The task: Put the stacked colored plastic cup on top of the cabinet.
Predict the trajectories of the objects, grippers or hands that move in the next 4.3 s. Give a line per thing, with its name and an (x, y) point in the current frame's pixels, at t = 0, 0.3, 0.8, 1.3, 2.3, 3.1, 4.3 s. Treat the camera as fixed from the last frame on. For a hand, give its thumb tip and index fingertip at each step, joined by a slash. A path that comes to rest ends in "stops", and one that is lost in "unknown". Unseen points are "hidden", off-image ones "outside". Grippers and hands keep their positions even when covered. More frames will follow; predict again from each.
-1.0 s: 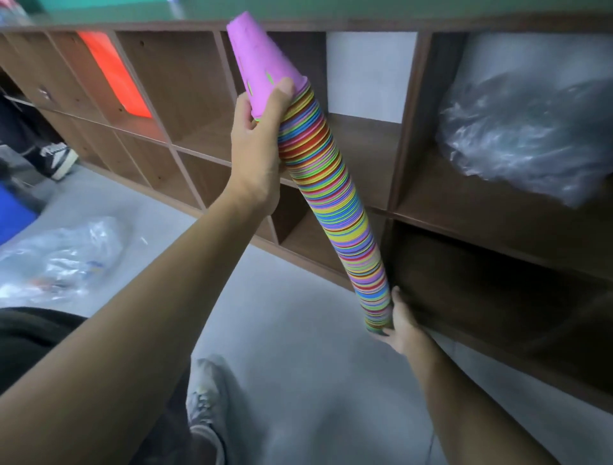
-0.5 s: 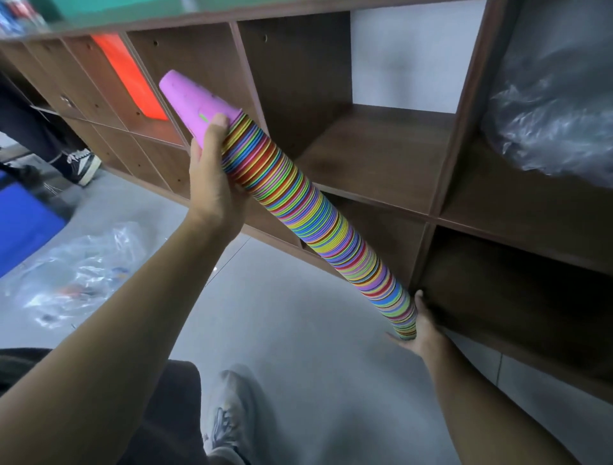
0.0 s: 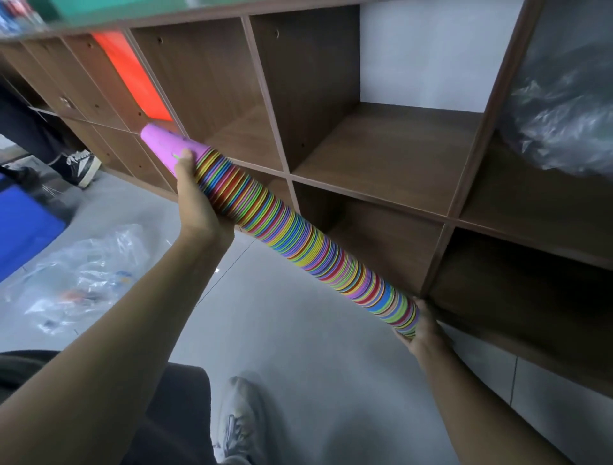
long stack of colored plastic cups: (294, 238) (307, 233) (377, 218) outside outside outside outside
left hand: (197, 151)/(226, 165) (187, 137)/(222, 151) (169, 86)/(233, 94) outside outside outside outside
right hand: (415, 301)/(404, 300) (441, 303)/(431, 307) outside unknown

